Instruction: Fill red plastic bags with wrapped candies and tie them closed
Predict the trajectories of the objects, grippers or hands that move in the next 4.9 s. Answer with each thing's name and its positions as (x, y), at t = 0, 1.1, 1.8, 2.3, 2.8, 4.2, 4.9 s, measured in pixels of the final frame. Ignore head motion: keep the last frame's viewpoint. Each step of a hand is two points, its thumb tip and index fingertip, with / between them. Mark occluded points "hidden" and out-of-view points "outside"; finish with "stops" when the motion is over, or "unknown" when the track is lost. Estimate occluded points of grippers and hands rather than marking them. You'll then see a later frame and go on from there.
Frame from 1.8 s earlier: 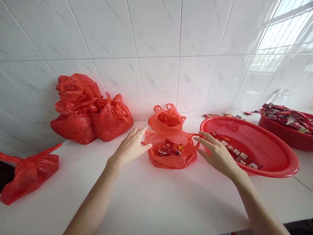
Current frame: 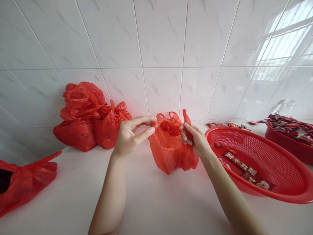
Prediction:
red plastic bag with candies: (174, 150) (179, 166) (179, 169) (170, 166) (173, 159) (171, 163) (171, 163)
left hand: (156, 129)/(157, 121) (176, 151)/(182, 152) (182, 159)/(185, 130) (179, 144)/(180, 131) (177, 134)/(179, 129) (167, 132)/(166, 133) (179, 133)/(180, 132)
right hand: (183, 122)/(181, 130) (178, 132)/(174, 143) (175, 145)/(175, 154) (178, 139)/(171, 138) (180, 140)/(172, 134) (192, 173)/(194, 184) (178, 143)/(176, 136)

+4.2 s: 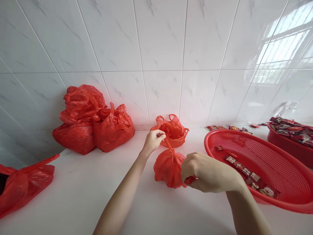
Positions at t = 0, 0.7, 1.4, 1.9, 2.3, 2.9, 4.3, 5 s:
red plastic bag with candies: (170, 168) (170, 167) (188, 175) (183, 175) (192, 179) (187, 184) (189, 172) (188, 173)
left hand: (166, 135)/(165, 136) (178, 137)/(179, 135) (195, 160)/(190, 161) (195, 160)/(176, 157) (202, 161)/(180, 162) (201, 165)/(178, 163) (201, 163)/(195, 160) (196, 156)/(192, 159)
right hand: (192, 178)/(194, 191) (177, 147)/(175, 139) (188, 135)/(192, 143) (191, 133)/(194, 141) (193, 133)/(197, 141) (193, 132)/(200, 143) (184, 145)/(185, 151) (188, 147)/(189, 151)

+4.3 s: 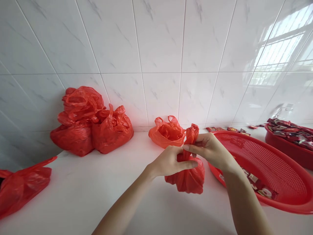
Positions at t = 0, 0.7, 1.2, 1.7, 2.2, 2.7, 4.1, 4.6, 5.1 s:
red plastic bag with candies: (187, 174) (187, 175) (186, 179) (186, 181) (182, 183) (183, 185) (168, 176) (110, 187) (24, 204)
left hand: (199, 164)/(194, 161) (195, 158)/(190, 161) (194, 160)/(181, 163) (194, 158)/(180, 162) (193, 158)/(178, 164) (194, 162)/(179, 166) (172, 159)/(159, 164) unknown
right hand: (182, 146)/(183, 153) (186, 149)/(188, 152) (186, 143)/(188, 149) (185, 141)/(187, 148) (182, 148)/(186, 150) (184, 145)/(189, 152) (195, 136)/(195, 137) (244, 122)/(243, 123) (260, 123)/(259, 125)

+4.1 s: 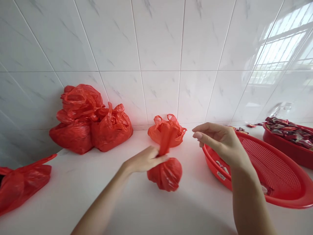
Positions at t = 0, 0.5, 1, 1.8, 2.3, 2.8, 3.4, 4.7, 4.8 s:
red plastic bag with candies: (165, 172) (108, 183) (21, 201) stops
empty red plastic bag: hidden hidden hidden (166, 132) (168, 132) (163, 136) (172, 131) (179, 133) (180, 138)
red plastic bag holding spare bags: (166, 131) (166, 131) (166, 131) (166, 131) (168, 136) (175, 144) (177, 146) (165, 130) (165, 130)
right hand: (193, 134)/(193, 135) (241, 119)/(240, 121) (256, 121)/(256, 123) (271, 125)/(269, 128) (179, 140)/(175, 128) (178, 147)/(180, 135) (180, 133)/(186, 139) (196, 135)/(198, 135) (194, 138)/(199, 138)

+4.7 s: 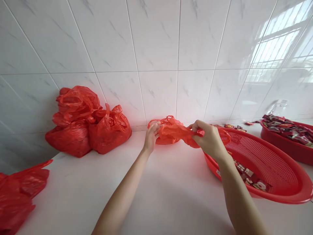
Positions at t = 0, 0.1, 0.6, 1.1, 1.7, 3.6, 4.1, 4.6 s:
empty red plastic bag: (179, 134) (180, 139) (184, 151) (186, 157) (168, 152) (171, 180) (169, 188) (172, 171)
left hand: (159, 124)/(162, 124) (158, 123)/(160, 118) (164, 146)/(173, 128) (178, 152)/(179, 152) (150, 164)/(159, 155) (143, 188)/(148, 189) (161, 192)/(160, 196) (160, 172)/(159, 172)
right hand: (195, 135)/(197, 135) (193, 138)/(198, 138) (189, 137)/(195, 138) (183, 141)/(184, 143) (193, 153)/(183, 143) (195, 190)/(189, 179) (194, 183)/(189, 190) (183, 183)/(180, 178)

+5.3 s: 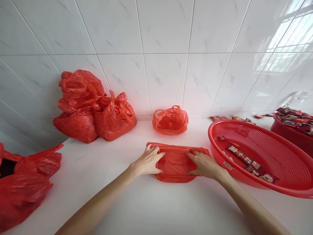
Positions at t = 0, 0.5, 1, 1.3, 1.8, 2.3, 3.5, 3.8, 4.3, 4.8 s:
bunch of red and white wrapped candies: (247, 162) (247, 162) (247, 162) (247, 162) (247, 162) (247, 162) (226, 150) (222, 146) (219, 145) (219, 145)
left hand: (162, 172)/(164, 159) (166, 177)/(168, 157) (172, 177)/(173, 156) (171, 176)/(173, 155) (168, 162)/(170, 159) (168, 169)/(171, 164) outside outside outside outside
right hand: (190, 173)/(186, 157) (193, 174)/(195, 165) (191, 175)/(189, 161) (192, 175)/(192, 161) (190, 171)/(189, 163) (188, 169)/(190, 163) (227, 160)/(220, 147) (225, 156)/(220, 137) (224, 160)/(210, 142) (224, 155)/(213, 143)

